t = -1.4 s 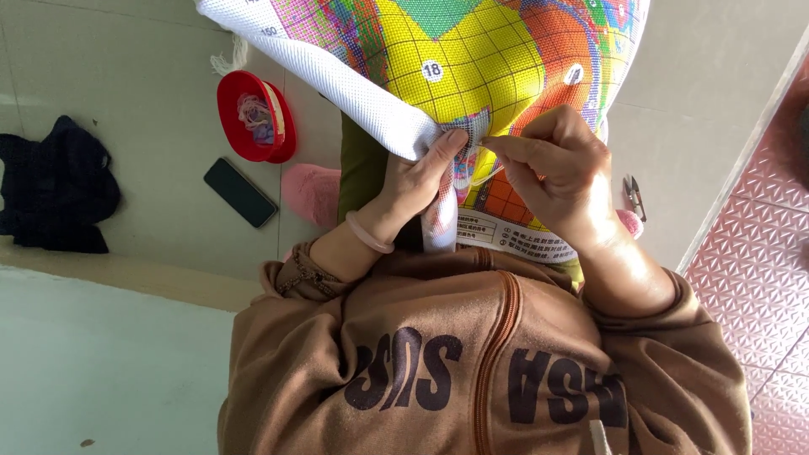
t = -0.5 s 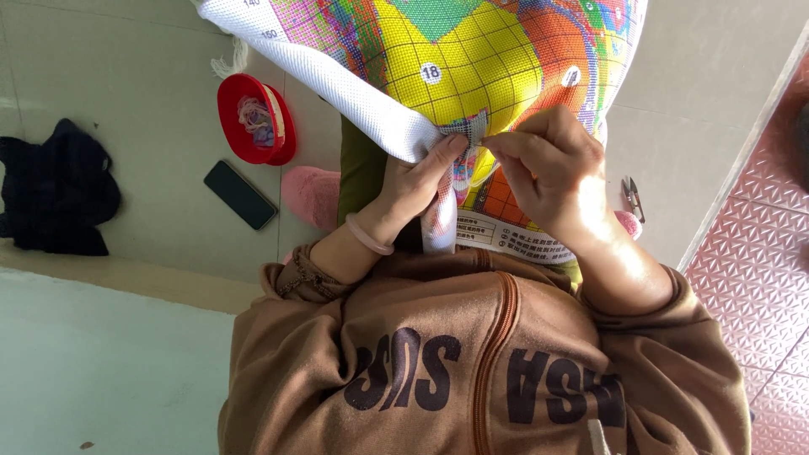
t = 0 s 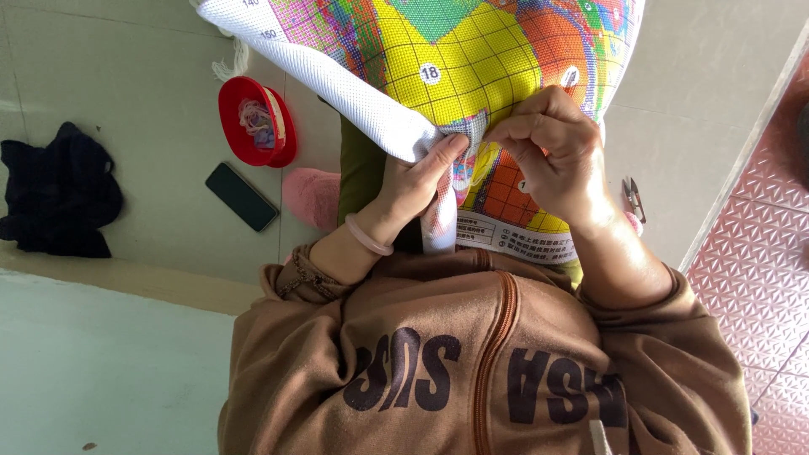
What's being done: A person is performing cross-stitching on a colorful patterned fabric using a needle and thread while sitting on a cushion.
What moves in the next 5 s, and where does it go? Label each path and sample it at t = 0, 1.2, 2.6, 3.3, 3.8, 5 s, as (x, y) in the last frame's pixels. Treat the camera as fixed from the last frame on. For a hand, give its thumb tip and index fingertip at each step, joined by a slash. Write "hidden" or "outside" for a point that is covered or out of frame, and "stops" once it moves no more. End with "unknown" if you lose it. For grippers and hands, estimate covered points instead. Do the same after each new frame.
sewing needle with thread: (480, 142) hidden (478, 141) (479, 139) (480, 138) (443, 208)
left hand: (455, 146)/(462, 137) (462, 138)/(439, 164) (471, 130)/(480, 119) (452, 149)/(462, 137) (453, 149)/(462, 134) (439, 143)/(444, 117)
right hand: (501, 127)/(496, 133) (642, 287)/(618, 265) (505, 140)/(496, 140) (505, 127)/(495, 132) (499, 128)/(492, 132) (457, 210)/(443, 211)

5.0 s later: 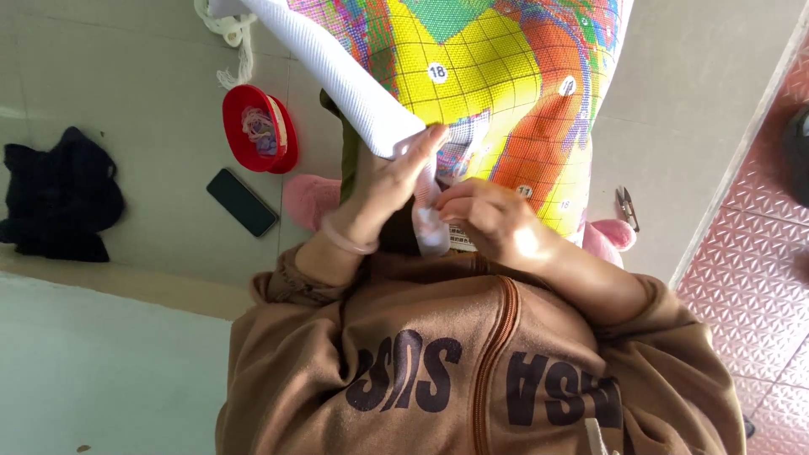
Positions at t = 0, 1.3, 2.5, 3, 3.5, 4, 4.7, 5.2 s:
sewing needle with thread: (437, 207) (735, 362) (472, 141) (479, 139) (477, 138) hidden hidden (474, 137)
left hand: (434, 145)/(438, 121) (456, 143)/(423, 167) (460, 151)/(464, 143) (448, 158)/(460, 146) (444, 160)/(462, 141) (457, 140)/(464, 126) (462, 135)/(457, 143) (448, 152)/(461, 144)
right hand: (450, 210)/(437, 210) (656, 346)/(677, 341) (502, 143)/(492, 145) (500, 127)/(494, 133) (493, 129)/(491, 133) (480, 138)/(467, 143) (571, 208)/(545, 228) (503, 138)/(489, 136)

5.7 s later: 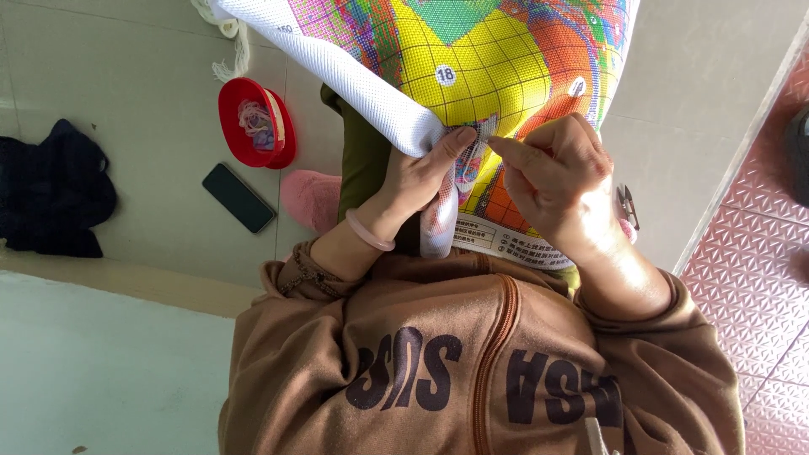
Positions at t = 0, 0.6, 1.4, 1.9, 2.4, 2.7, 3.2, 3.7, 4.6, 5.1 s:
sewing needle with thread: (484, 139) (488, 139) (489, 137) (491, 137) (479, 137) (527, 125) (656, 92) (485, 133) stops
left hand: (480, 135)/(485, 130) (472, 150)/(477, 144) (481, 141)/(481, 131) (457, 157)/(473, 137) (467, 146)/(474, 124) (465, 135)/(470, 123) (455, 150)/(473, 133) (469, 153)/(469, 137) (468, 152)/(471, 147) (464, 151)/(472, 143)
right hand: (516, 148)/(500, 145) (518, 142)/(503, 139) (517, 135)/(503, 136) (509, 126)/(502, 131) (495, 139)/(483, 138) (494, 130)/(474, 139) (757, 146)/(735, 123) (513, 135)/(501, 137) (511, 120)/(503, 127) (507, 120)/(499, 126)

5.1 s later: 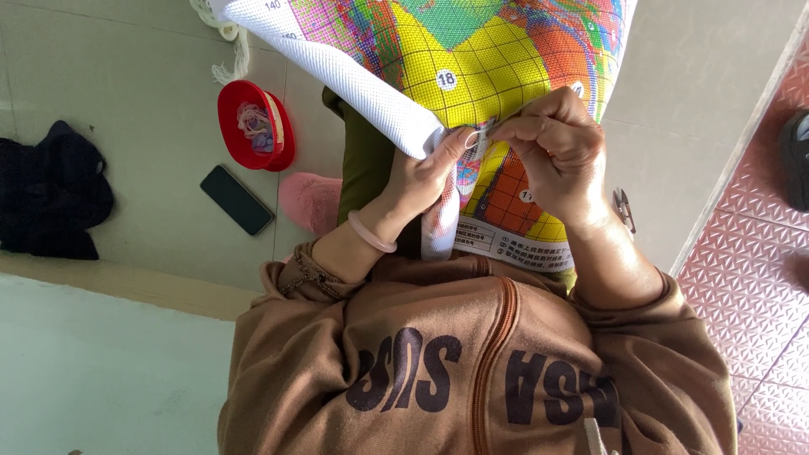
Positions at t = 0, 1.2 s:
left hand: (463, 155)/(471, 147) (463, 132)/(459, 143)
right hand: (505, 125)/(498, 131) (469, 139)/(467, 138)

